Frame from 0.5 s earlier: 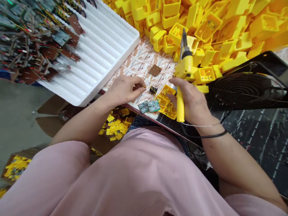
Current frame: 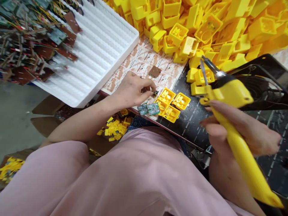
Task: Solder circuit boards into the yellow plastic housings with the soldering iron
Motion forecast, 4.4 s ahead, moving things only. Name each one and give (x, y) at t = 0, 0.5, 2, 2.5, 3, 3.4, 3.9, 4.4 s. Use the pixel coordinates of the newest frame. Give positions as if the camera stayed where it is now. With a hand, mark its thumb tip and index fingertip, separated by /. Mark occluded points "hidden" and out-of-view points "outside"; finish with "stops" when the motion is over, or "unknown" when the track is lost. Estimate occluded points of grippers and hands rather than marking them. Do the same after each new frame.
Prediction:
yellow soldering iron: (202, 96) (227, 127) (213, 128) (208, 123) (199, 120) (199, 120) (209, 121) (220, 123)
small wired circuit board: (154, 92) (155, 92) hidden hidden hidden hidden hidden (147, 91)
left hand: (151, 91)/(153, 92) (157, 93)/(155, 96) (157, 94)/(153, 94) (159, 88)/(160, 90) (163, 86)/(158, 90) (162, 86)/(158, 91) (161, 87)/(157, 93) (149, 72)/(149, 68)

